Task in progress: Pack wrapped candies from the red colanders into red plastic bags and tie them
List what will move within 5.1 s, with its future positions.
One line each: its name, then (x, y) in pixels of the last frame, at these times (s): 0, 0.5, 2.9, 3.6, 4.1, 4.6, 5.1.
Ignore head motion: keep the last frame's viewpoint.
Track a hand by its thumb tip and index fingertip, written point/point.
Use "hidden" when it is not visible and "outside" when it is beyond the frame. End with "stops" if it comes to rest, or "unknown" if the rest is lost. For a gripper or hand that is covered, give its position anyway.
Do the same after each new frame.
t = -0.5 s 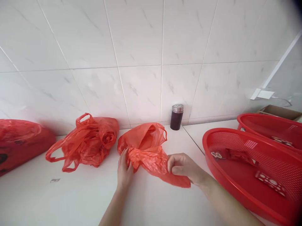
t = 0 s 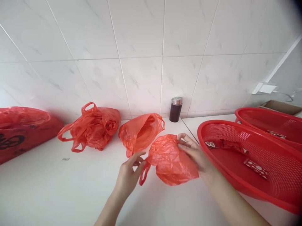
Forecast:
red plastic bag: (171, 160) (150, 186) (178, 214) (173, 196) (172, 198) (174, 193) (175, 201)
dark red candy with white emblem: (210, 144) (210, 144) (194, 133) (169, 183) stops
small red wrapped candy: hidden hidden (183, 135) (183, 134) (183, 132) (161, 196) (161, 196)
left hand: (145, 163)/(144, 155) (128, 164)/(129, 169) (139, 200)/(142, 187) (148, 190)/(137, 163) (146, 188)/(137, 163) (145, 188)/(137, 161) (145, 203)/(134, 171)
right hand: (179, 145)/(180, 142) (165, 165)/(162, 165) (192, 136)/(193, 134) (177, 138)/(171, 134) (181, 138)/(180, 139) (173, 135)/(172, 135) (181, 139)/(177, 137)

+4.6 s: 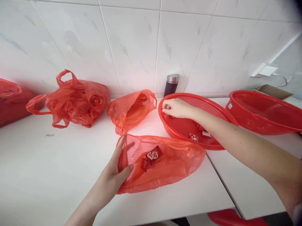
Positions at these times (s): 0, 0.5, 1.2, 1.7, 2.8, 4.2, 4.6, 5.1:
red plastic bag: (158, 163) (158, 169) (152, 167) (146, 161) (145, 162) (144, 167) (142, 167) (140, 165)
red and gold wrapped candy: hidden (171, 112) (146, 160) (145, 150) (148, 147) (154, 158) stops
red polka-dot candy packet: (193, 137) (193, 137) (193, 137) (193, 137) (193, 137) (193, 136) (186, 121) (133, 158)
left hand: (131, 159)/(123, 135) (130, 171)/(121, 145) (132, 167)/(122, 143) (125, 159)/(114, 138) (127, 158)/(125, 143) (128, 170)/(125, 153) (120, 178)/(115, 154) (117, 167)/(113, 148)
right hand: (164, 112)/(163, 112) (171, 117)/(168, 116) (152, 160)/(146, 165) (142, 156)/(139, 150) (148, 150)/(146, 145) (198, 142)/(191, 134) (186, 118)/(186, 117) (176, 117)/(173, 113)

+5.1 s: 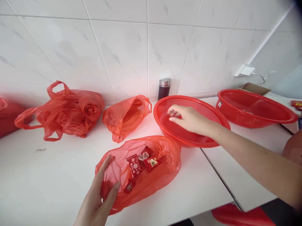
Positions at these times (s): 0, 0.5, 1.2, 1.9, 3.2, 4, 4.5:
red plastic bag: (140, 171) (141, 170) (139, 171) (142, 172) (139, 170) (138, 170) (140, 182)
red and gold wrapped candy: (152, 163) (152, 163) (152, 163) (134, 171) (138, 152) (138, 168) (138, 168)
red, white and black candy packet: hidden hidden (148, 153) (142, 162) (151, 147) (143, 152) (150, 165)
left hand: (117, 175)/(111, 156) (120, 174)/(113, 153) (115, 174)/(107, 152) (127, 177)/(128, 172) (119, 170)/(119, 160) (118, 172)/(114, 158) (107, 201)/(105, 171)
right hand: (170, 119)/(167, 116) (193, 128)/(189, 125) (151, 146)/(139, 144) (136, 160)/(139, 164) (145, 156)/(141, 140) (144, 159)/(140, 153) (173, 180)/(157, 163)

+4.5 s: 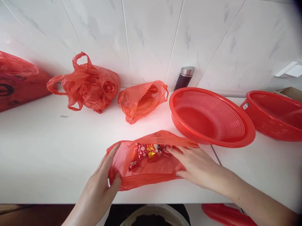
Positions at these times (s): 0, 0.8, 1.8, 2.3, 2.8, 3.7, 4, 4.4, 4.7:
red plastic bag: (149, 161) (150, 148) (117, 160) (113, 163) (133, 150) (132, 155) (128, 152) (123, 148) (126, 147)
red and gold wrapped candy: (151, 151) (153, 156) (120, 159) hidden hidden hidden hidden hidden hidden
red polka-dot candy packet: (142, 150) (142, 154) (108, 155) hidden hidden hidden hidden hidden hidden
red, white and black candy packet: (159, 149) (159, 149) (135, 154) hidden hidden hidden hidden hidden hidden
left hand: (119, 169)/(119, 145) (83, 130)/(75, 115) unknown
right hand: (180, 168)/(166, 149) (233, 103)/(243, 96) (170, 152)/(162, 143) (163, 75)/(145, 62) (131, 100)/(131, 96) (137, 111)/(145, 121) (143, 103)/(148, 107) (152, 109)/(153, 111) (129, 123)/(130, 122)

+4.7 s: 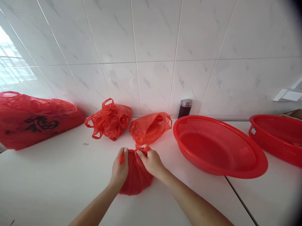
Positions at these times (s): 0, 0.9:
right hand: (139, 150)/(139, 149) (150, 148)/(149, 155)

